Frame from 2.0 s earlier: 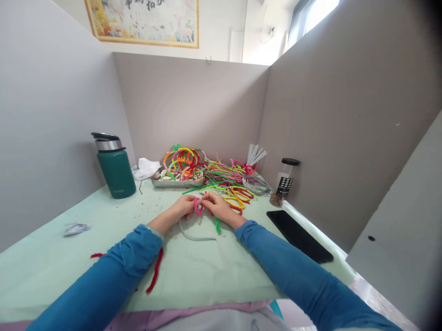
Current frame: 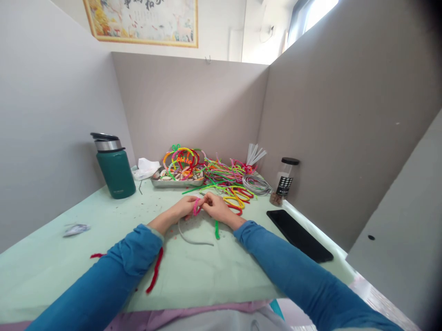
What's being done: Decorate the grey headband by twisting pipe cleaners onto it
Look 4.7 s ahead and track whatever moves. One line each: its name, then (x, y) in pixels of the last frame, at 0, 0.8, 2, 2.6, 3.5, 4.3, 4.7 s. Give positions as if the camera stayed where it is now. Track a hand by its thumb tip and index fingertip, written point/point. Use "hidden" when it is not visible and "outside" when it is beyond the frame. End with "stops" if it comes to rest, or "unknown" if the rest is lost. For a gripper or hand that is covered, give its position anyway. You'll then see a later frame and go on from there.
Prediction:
pink pipe cleaner: (196, 206) (195, 203) (185, 195) (193, 191) (196, 194) (196, 189) (196, 192)
left hand: (207, 198)/(200, 208) (206, 197)/(200, 207) (192, 182)/(201, 192) (201, 201)/(202, 201) (199, 204)/(205, 202) (201, 202)/(202, 203) (201, 203)/(202, 205)

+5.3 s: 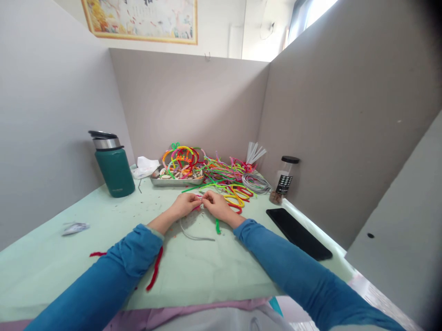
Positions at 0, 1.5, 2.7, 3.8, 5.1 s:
pink pipe cleaner: (198, 200) (201, 206) (197, 209) (189, 206) (194, 201)

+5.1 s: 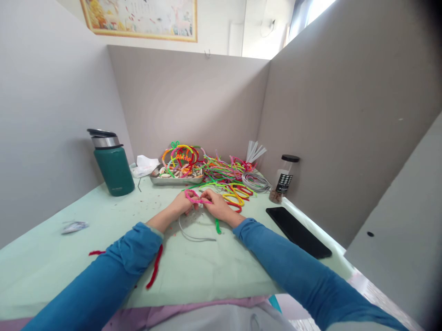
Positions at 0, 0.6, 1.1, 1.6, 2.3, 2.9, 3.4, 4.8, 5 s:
pink pipe cleaner: (193, 200) (190, 196) (196, 198) (201, 195) (200, 200) (193, 186) (197, 190) (198, 213) (198, 213)
left hand: (202, 197)/(198, 203) (196, 186)/(196, 198) (202, 198)/(202, 198) (201, 198)/(202, 197) (198, 203)/(203, 204) (202, 203)/(204, 204) (203, 202)/(202, 206) (204, 208)/(202, 207) (202, 207)/(201, 207)

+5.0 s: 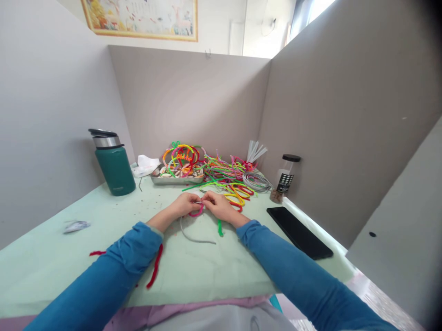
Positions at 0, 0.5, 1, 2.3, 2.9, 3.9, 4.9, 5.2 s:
pink pipe cleaner: (199, 212) (200, 214) (198, 205) (189, 208) stops

